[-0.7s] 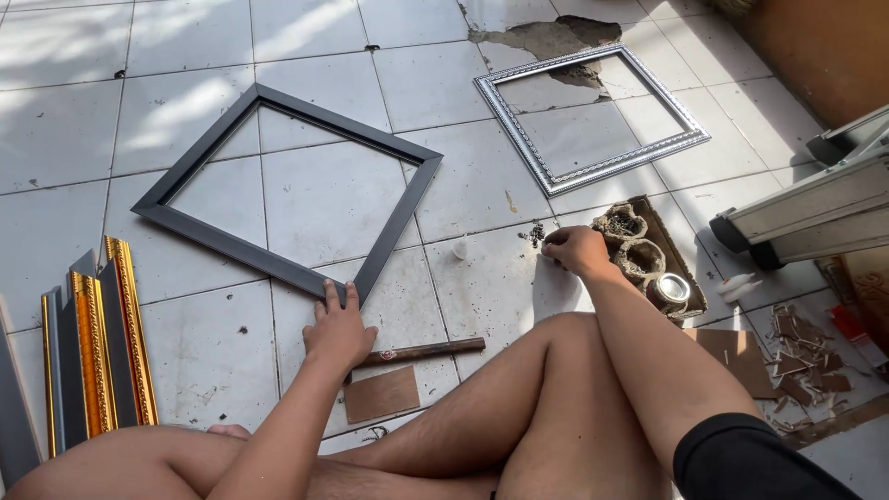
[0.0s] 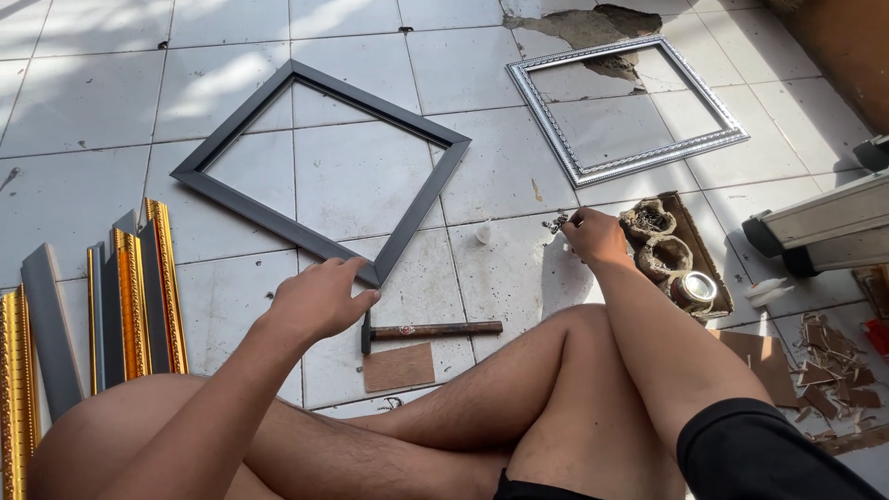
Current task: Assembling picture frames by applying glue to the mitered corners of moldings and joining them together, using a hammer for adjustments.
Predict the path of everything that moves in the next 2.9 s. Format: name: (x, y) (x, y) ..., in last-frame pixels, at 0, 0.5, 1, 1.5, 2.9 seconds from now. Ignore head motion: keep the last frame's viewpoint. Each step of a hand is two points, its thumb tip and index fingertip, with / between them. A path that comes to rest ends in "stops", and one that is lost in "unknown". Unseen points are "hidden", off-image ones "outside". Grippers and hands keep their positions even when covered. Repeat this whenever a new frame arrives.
small dark nail: (563, 225) (390, 245) (380, 258) (365, 267) (370, 274)
left hand: (367, 295)/(359, 265) (361, 322)/(360, 280) (370, 339)/(365, 285) (375, 342)/(366, 286) (374, 332)/(368, 284)
right hand: (573, 229)/(571, 231) (390, 250)/(386, 243) (374, 260)/(377, 250) (376, 267)/(358, 259) (390, 315)/(390, 301)

